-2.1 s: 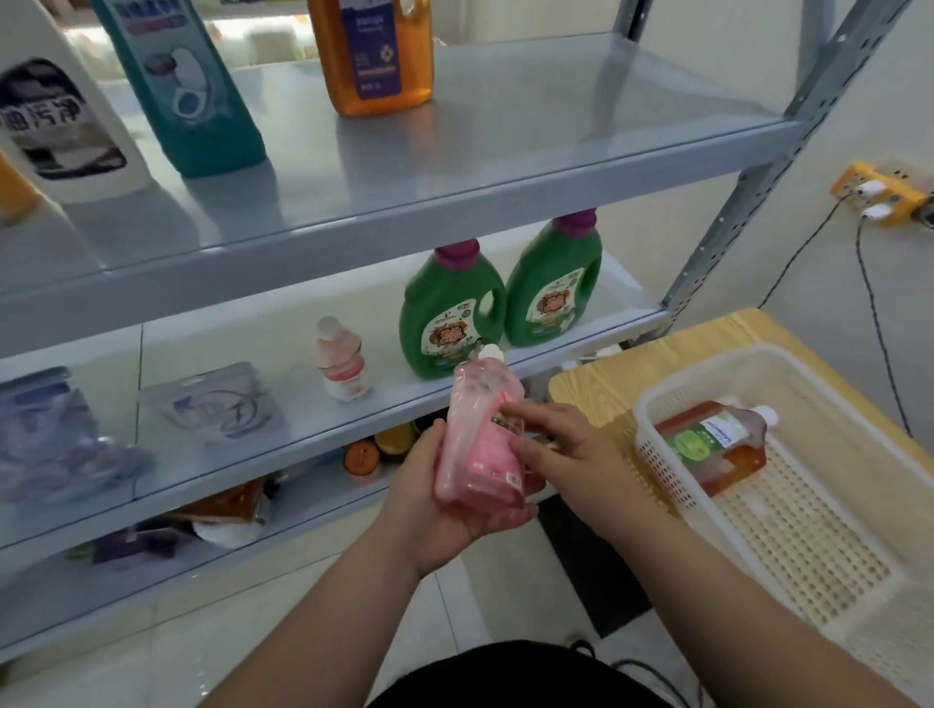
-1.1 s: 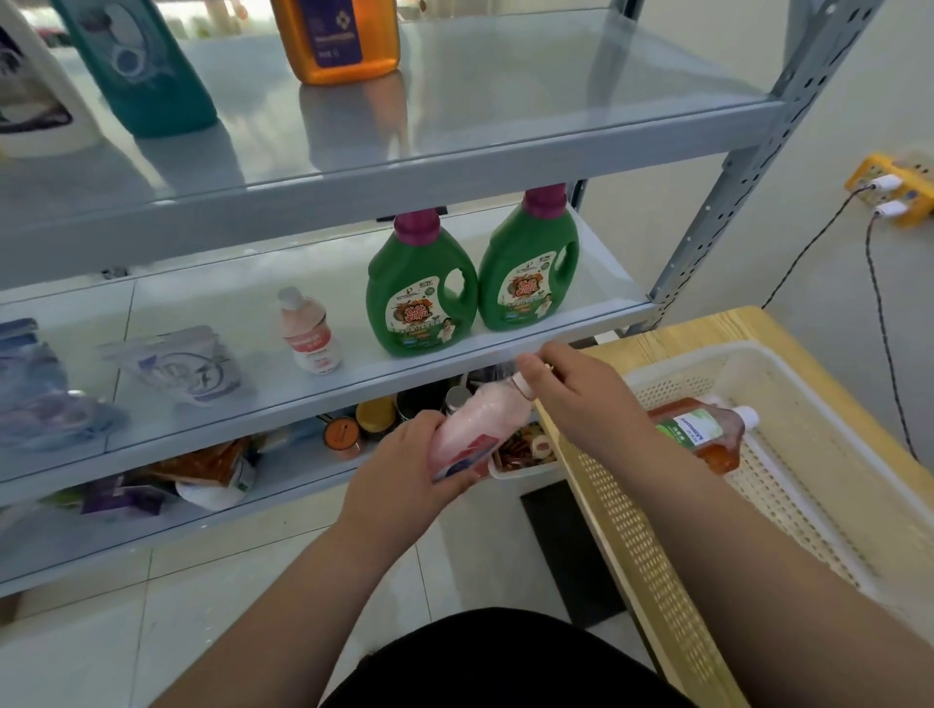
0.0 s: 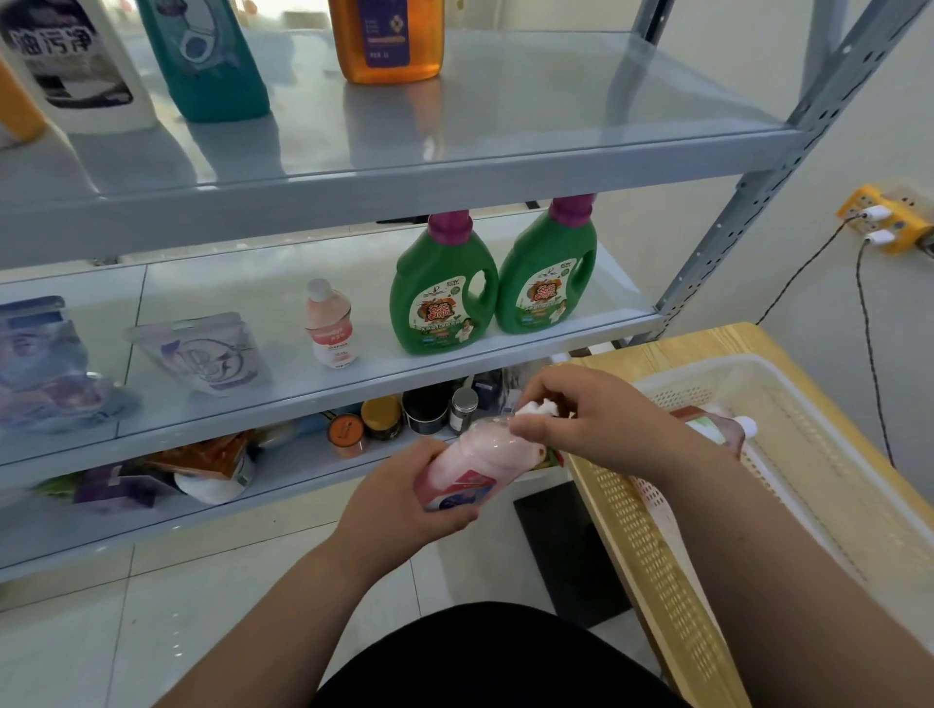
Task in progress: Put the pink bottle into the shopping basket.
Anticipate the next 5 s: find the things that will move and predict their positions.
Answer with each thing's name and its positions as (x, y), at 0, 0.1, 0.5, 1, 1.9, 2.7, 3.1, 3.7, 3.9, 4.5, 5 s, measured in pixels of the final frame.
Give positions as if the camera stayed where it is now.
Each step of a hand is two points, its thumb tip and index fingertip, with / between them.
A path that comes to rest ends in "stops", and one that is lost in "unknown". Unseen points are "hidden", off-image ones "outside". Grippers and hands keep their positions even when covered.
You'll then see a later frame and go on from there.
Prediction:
pink bottle: (476, 464) (478, 464) (488, 461) (474, 462) (480, 457) (486, 463) (481, 466) (538, 507) (599, 508) (788, 519) (730, 519)
white bottle cap: (534, 416) (536, 416) (546, 411) (557, 390) (537, 412) (547, 420) (536, 420) (600, 418) (670, 430) (870, 481) (800, 489)
left hand: (484, 514)/(469, 455) (487, 514)/(472, 455) (498, 512)/(480, 451) (482, 509)/(464, 442) (486, 506)/(471, 446) (489, 510)/(475, 458) (484, 517)/(469, 463) (518, 459)/(526, 485) (582, 475)/(588, 506) (763, 499)/(767, 478) (698, 510)/(709, 507)
right hand: (510, 424)/(518, 412) (523, 433)/(512, 408) (535, 431)/(518, 390) (559, 414)/(542, 377) (525, 436)/(521, 410) (529, 430)/(534, 411) (533, 433)/(520, 409) (573, 453)/(562, 438) (624, 491)/(632, 460) (783, 522)/(807, 509) (727, 523)/(747, 522)

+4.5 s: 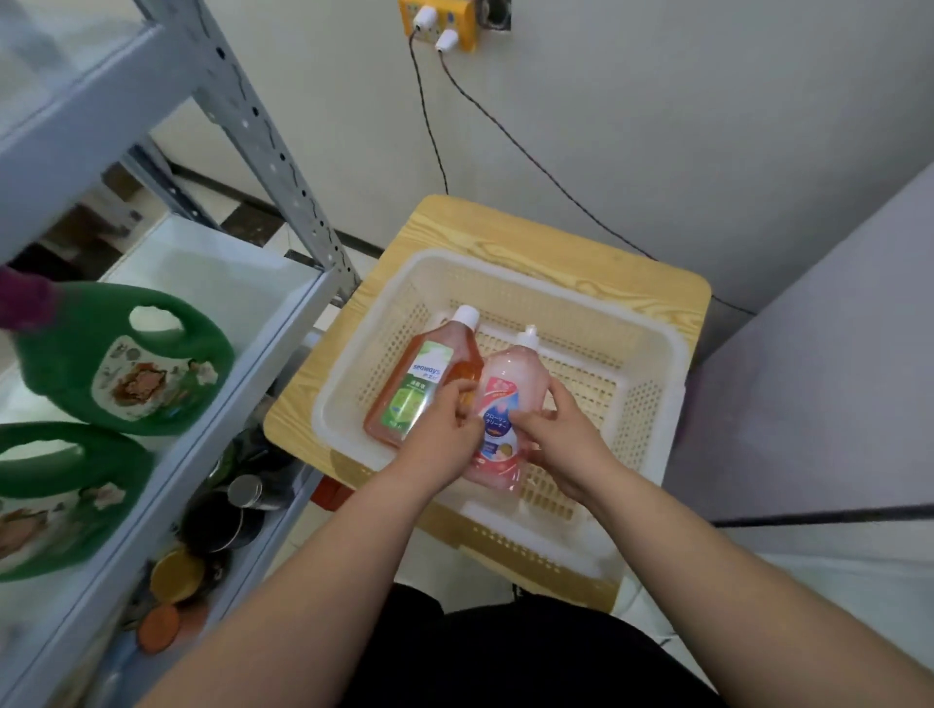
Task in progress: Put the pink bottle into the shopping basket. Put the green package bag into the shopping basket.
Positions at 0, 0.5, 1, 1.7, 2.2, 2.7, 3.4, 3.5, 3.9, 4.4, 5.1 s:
pink bottle: (505, 415) (489, 428) (487, 422) (465, 449) hidden hidden hidden hidden hidden hidden hidden
white bottle cap: (527, 337) (512, 363) (503, 362) (487, 399) hidden hidden hidden hidden hidden hidden hidden
left hand: (477, 415)/(476, 385) (460, 446)/(473, 428) (463, 455)/(488, 406) (351, 649)/(321, 588) outside outside unknown
right hand: (507, 417)/(526, 376) (496, 426)/(515, 403) (487, 448)/(516, 402) (406, 592)/(380, 551) outside outside unknown

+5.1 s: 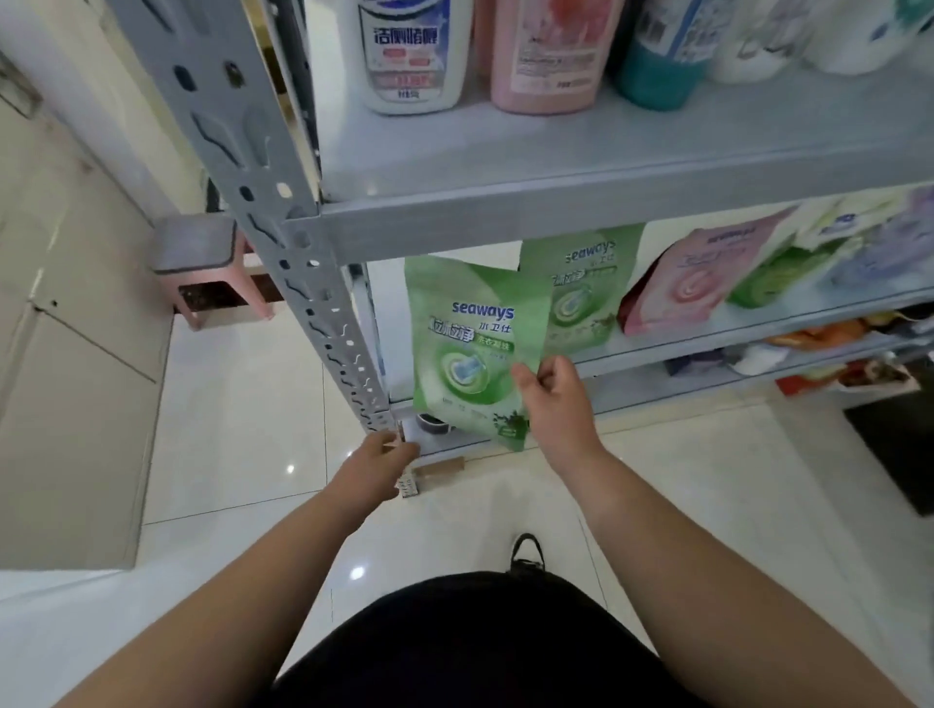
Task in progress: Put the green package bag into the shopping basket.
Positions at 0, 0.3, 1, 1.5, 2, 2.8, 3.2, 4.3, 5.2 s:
green Seaways laundry pod pouch: (476, 350) (503, 417) (598, 435) (640, 457) (598, 510) (657, 493) outside outside outside
left hand: (421, 445)/(403, 434) (455, 441)/(459, 435) (541, 454)/(525, 445) (553, 480)/(604, 495) (468, 417)/(490, 417) (616, 525)/(565, 473) (820, 462)/(782, 414) outside outside
right hand: (514, 362)/(532, 382) (551, 408)/(564, 424) (623, 439)/(601, 418) (664, 472)/(632, 429) (599, 516)/(599, 468) (678, 478)/(662, 459) (883, 478)/(884, 449) outside outside

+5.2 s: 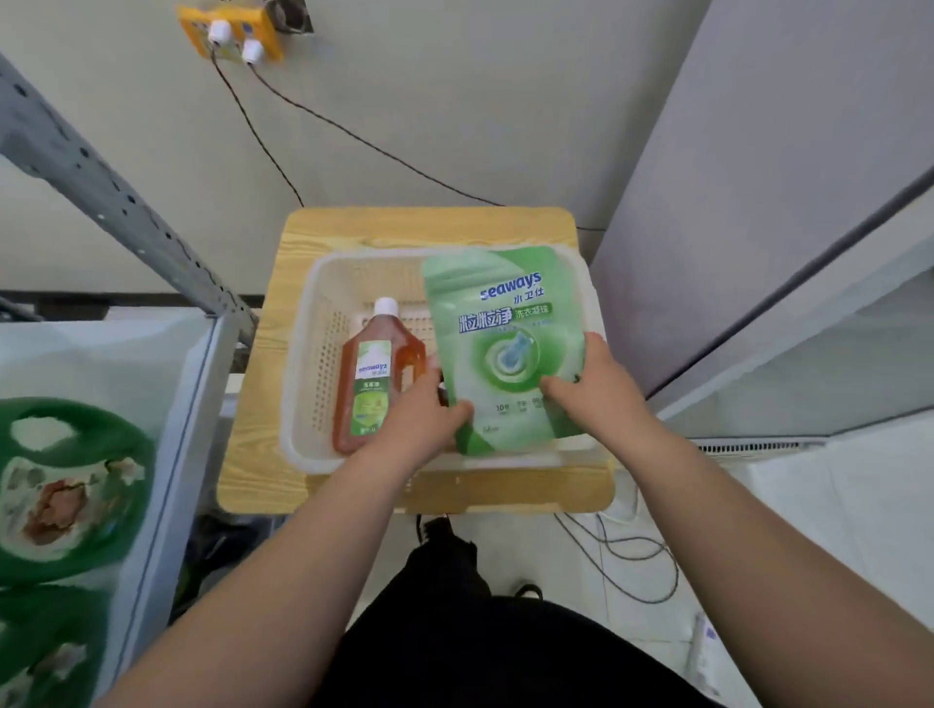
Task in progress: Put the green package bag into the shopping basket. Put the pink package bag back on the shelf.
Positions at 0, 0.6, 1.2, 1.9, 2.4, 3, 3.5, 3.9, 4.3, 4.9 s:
green Seaways laundry pod pouch: (508, 347) (501, 333) (521, 346) (551, 570) hidden hidden hidden hidden hidden hidden
left hand: (472, 405)/(463, 377) (491, 395)/(471, 350) (487, 386)/(480, 346) outside outside unknown
right hand: (542, 379)/(567, 350) (530, 386)/(522, 340) (522, 393)/(516, 359) outside outside unknown

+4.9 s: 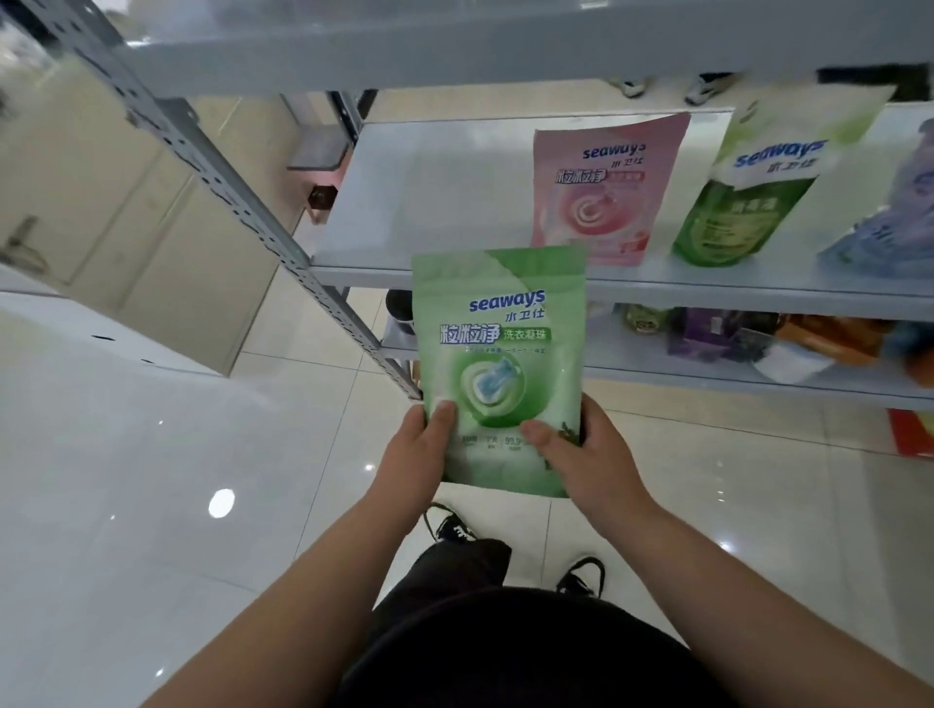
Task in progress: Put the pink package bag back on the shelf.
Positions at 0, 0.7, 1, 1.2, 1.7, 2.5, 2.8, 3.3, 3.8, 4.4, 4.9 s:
green Seaways laundry pod pouch: (501, 369) (359, 457) (329, 457) (362, 455) (504, 391) (526, 366) (500, 300) (414, 249) (420, 226) (443, 189) (445, 188)
left hand: (445, 396)/(453, 416) (297, 441)/(366, 464) (295, 522)/(337, 460) (328, 522)/(364, 460) (474, 467)/(472, 422) (553, 466)/(546, 439) (474, 339)/(512, 341) (373, 292)/(401, 294) (396, 298)/(401, 279) (416, 235)/(416, 233) (422, 237)/(404, 232)
right hand: (528, 426)/(534, 398) (384, 498)/(420, 458) (343, 521)/(400, 466) (377, 522)/(436, 459) (540, 481)/(550, 441) (537, 420)/(515, 408) (513, 394)/(542, 348) (445, 329)/(473, 310) (454, 297)/(470, 269) (483, 239)/(497, 228) (484, 255)/(506, 232)

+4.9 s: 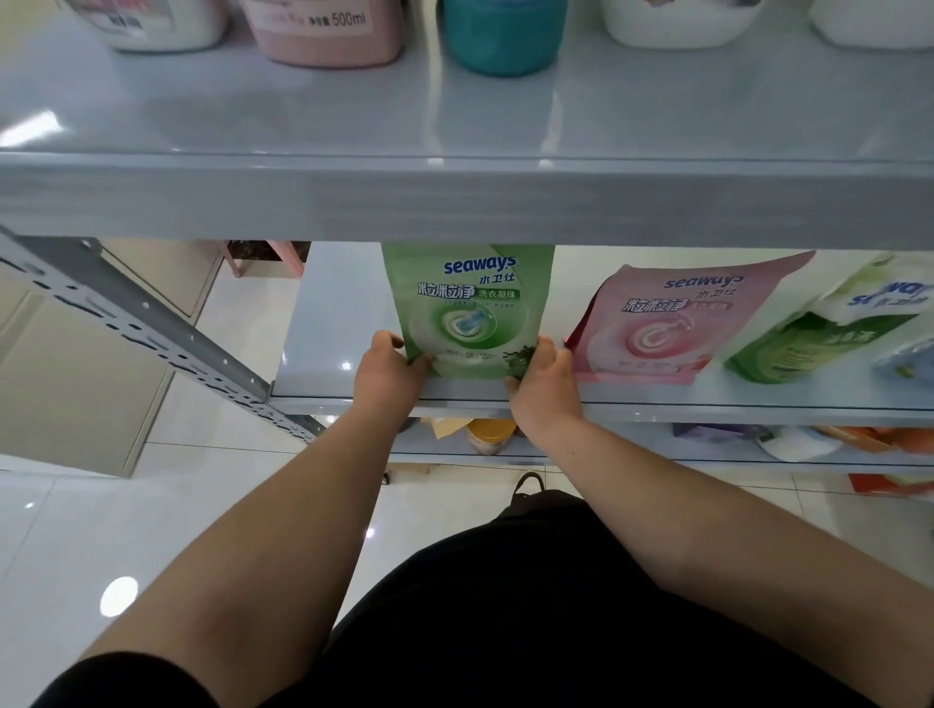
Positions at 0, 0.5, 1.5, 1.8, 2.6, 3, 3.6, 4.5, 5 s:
pink Seaways laundry pod pouch: (674, 323) (674, 323) (674, 323) (684, 333) (634, 426) (607, 480) (718, 487) (779, 451) (662, 448)
left hand: (425, 353)/(400, 347) (415, 392)/(411, 365) (615, 336)/(579, 280) (621, 335)/(627, 333) (578, 450)/(565, 454) (646, 568)/(693, 605) (680, 571)/(648, 507) (754, 527)/(777, 527) (548, 485)/(571, 499)
right hand: (510, 376)/(532, 345) (504, 400)/(540, 346) (695, 501)/(676, 479) (765, 494)/(738, 476) (693, 475)/(667, 459) (657, 573)/(628, 541) (767, 562)/(754, 496) (835, 547)/(738, 515) (680, 527)/(692, 484)

